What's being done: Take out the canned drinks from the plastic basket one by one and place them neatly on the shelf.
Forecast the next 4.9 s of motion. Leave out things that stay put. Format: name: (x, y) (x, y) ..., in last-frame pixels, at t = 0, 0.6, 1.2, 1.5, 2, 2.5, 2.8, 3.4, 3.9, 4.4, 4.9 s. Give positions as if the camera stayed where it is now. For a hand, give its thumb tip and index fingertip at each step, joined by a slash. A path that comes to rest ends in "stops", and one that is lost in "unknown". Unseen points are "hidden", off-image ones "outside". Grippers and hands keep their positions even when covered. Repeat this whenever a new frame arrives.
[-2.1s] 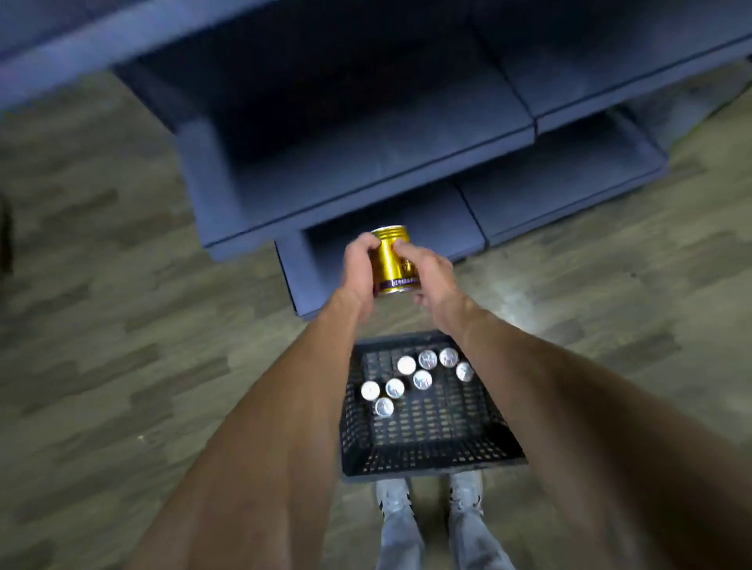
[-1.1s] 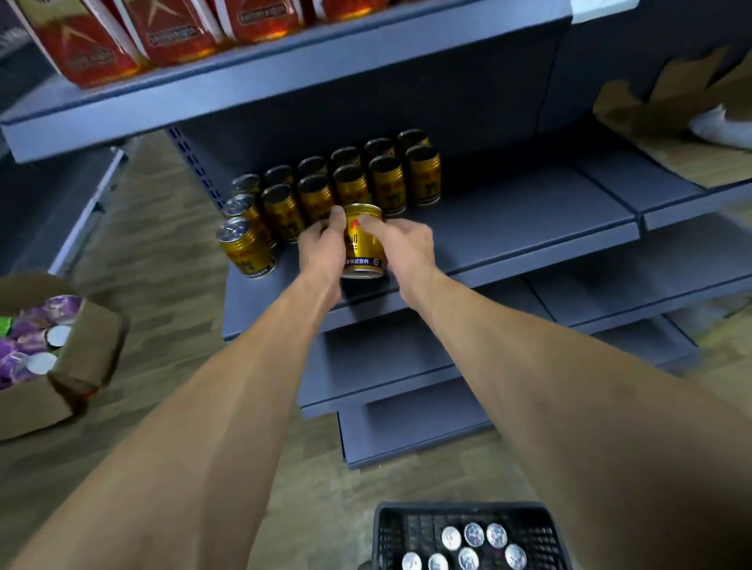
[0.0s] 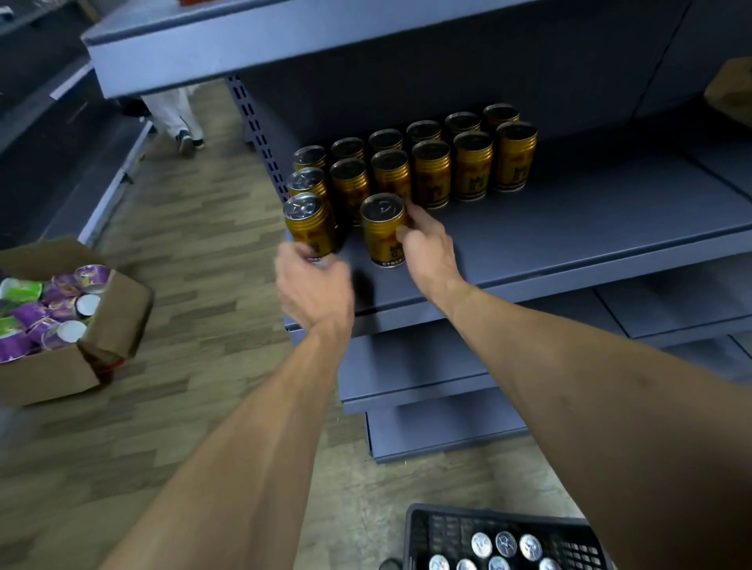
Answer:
gold drink can: (384, 229) (353, 217) (359, 210) (360, 211) (362, 215) (359, 213) (361, 213) (355, 217) stops
left hand: (325, 259)/(311, 251) (316, 239)/(294, 235) (342, 232)/(313, 206) (342, 232)/(313, 204) (329, 239)/(308, 208) (326, 234)/(306, 211) (331, 239)/(310, 212) (376, 310)/(308, 267) (490, 457)/(458, 407) (466, 567)/(457, 527) outside/(466, 546)
right hand: (398, 229)/(393, 202) (370, 213)/(369, 195) (362, 234)/(378, 197) (362, 237)/(375, 199) (366, 246)/(376, 219) (358, 244)/(380, 217) (357, 245)/(382, 218) (422, 287)/(453, 234) (505, 456)/(506, 419) (522, 556)/(526, 531) outside

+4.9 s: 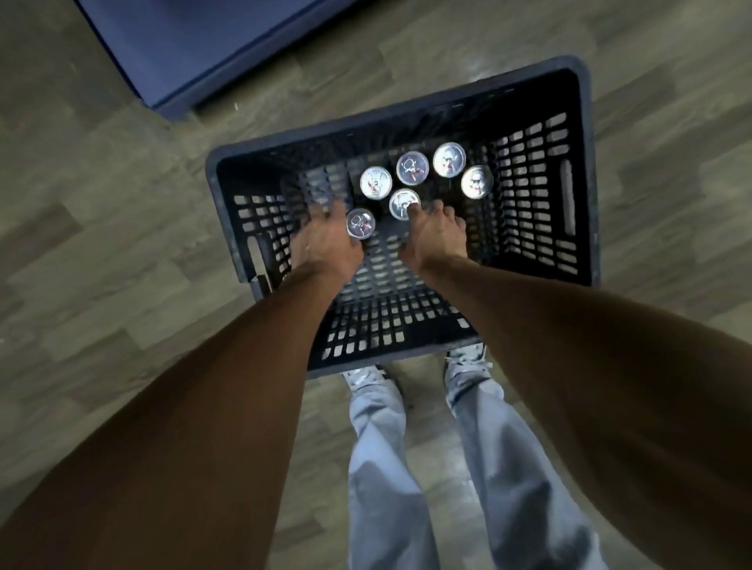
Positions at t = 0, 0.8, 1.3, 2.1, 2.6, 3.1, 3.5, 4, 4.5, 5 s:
gold drink can: (340, 264) (351, 270) (362, 261) hidden hidden hidden hidden hidden hidden hidden
left hand: (351, 234)/(338, 201) (362, 270)/(333, 250) (376, 256)/(364, 243) unknown
right hand: (411, 234)/(415, 212) (375, 286)/(382, 262) (373, 269)/(385, 247) unknown

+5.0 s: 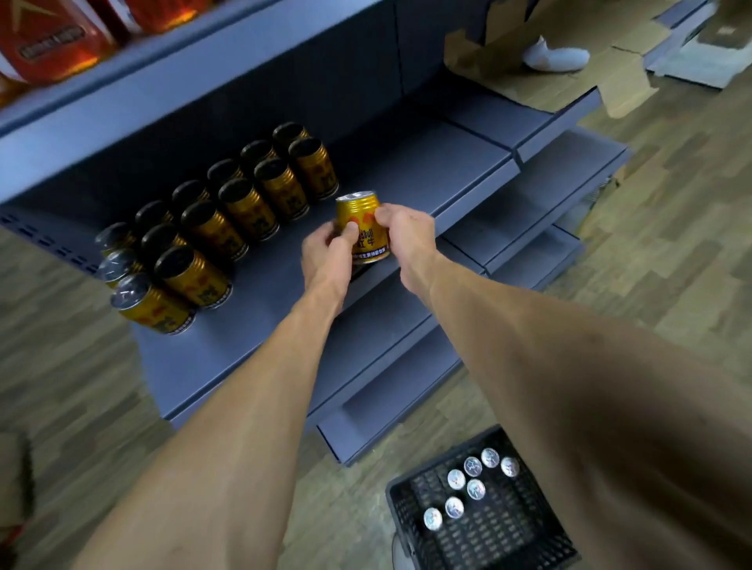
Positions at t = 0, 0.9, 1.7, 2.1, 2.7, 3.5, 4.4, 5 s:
gold drink can: (363, 227) (222, 262) stops
gold drink can: (509, 467) (509, 467) (509, 467) (509, 467) (509, 467) (509, 467) (505, 470) (505, 493)
left hand: (353, 224)/(353, 218) (208, 296)/(192, 308) (208, 303)/(198, 312) (209, 319)/(203, 317) (423, 488)/(399, 457) (481, 501)/(461, 480) (477, 498)/(458, 478) (483, 499)/(468, 479)
right hand: (379, 216)/(377, 210) (240, 274)/(229, 254) (223, 289)/(233, 252) (275, 288)/(268, 264) (461, 461)/(461, 421) (518, 497)/(507, 472) (507, 482)/(505, 456) (506, 498)/(509, 488)

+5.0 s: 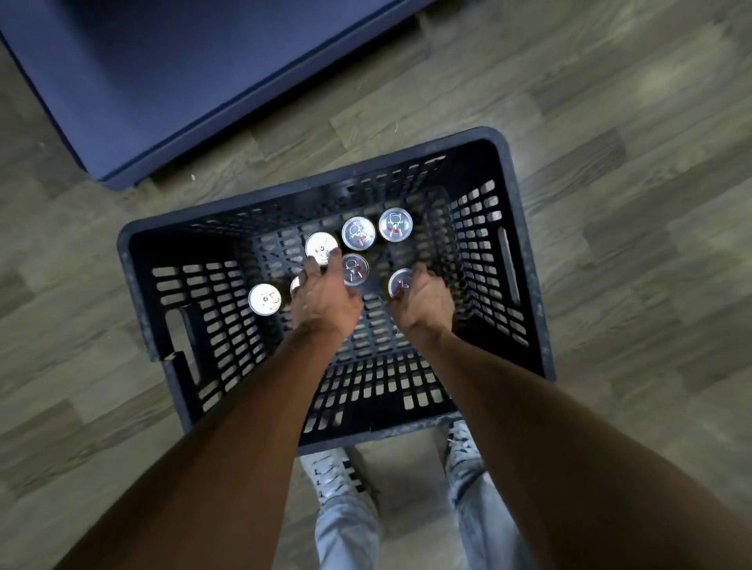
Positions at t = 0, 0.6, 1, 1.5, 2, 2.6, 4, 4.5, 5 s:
gold drink can: (402, 284) (363, 250) hidden hidden hidden hidden hidden hidden hidden
left hand: (354, 286)/(336, 247) (302, 311)/(299, 214) unknown
right hand: (400, 292)/(413, 278) (343, 276)/(386, 230) unknown

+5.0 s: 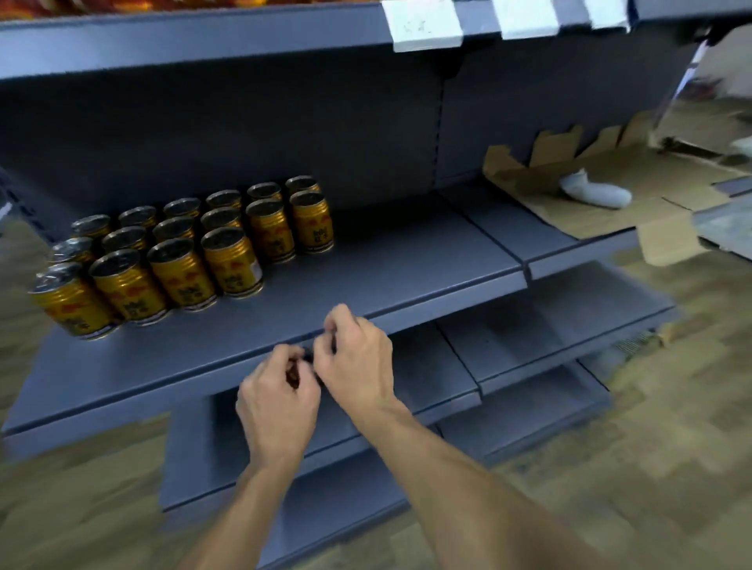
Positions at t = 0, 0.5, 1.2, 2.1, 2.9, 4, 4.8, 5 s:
gold drink can: outside outside outside outside outside outside outside (369, 566)
left hand: (298, 362)/(302, 357) (358, 505)/(324, 472) (352, 566)/(310, 527) outside outside outside (362, 567)/outside (359, 536)/(365, 558)
right hand: (329, 335)/(333, 333) (407, 478)/(410, 454) (398, 526)/(398, 499) outside outside outside outside (367, 534)/(357, 549)

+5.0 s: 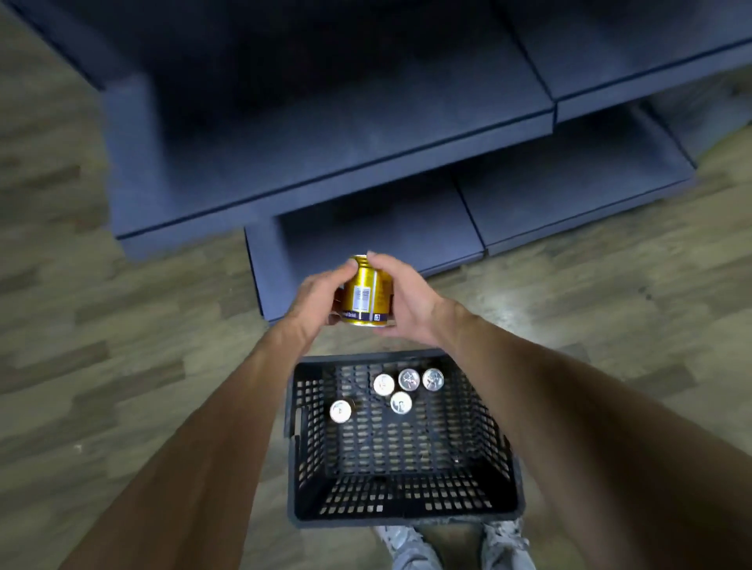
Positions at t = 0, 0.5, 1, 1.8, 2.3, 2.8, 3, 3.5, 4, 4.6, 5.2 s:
gold drink can: (367, 291) outside hidden outside outside outside outside outside outside outside hidden
left hand: (353, 260)/(362, 284) outside unknown
right hand: (364, 258)/(353, 278) outside unknown

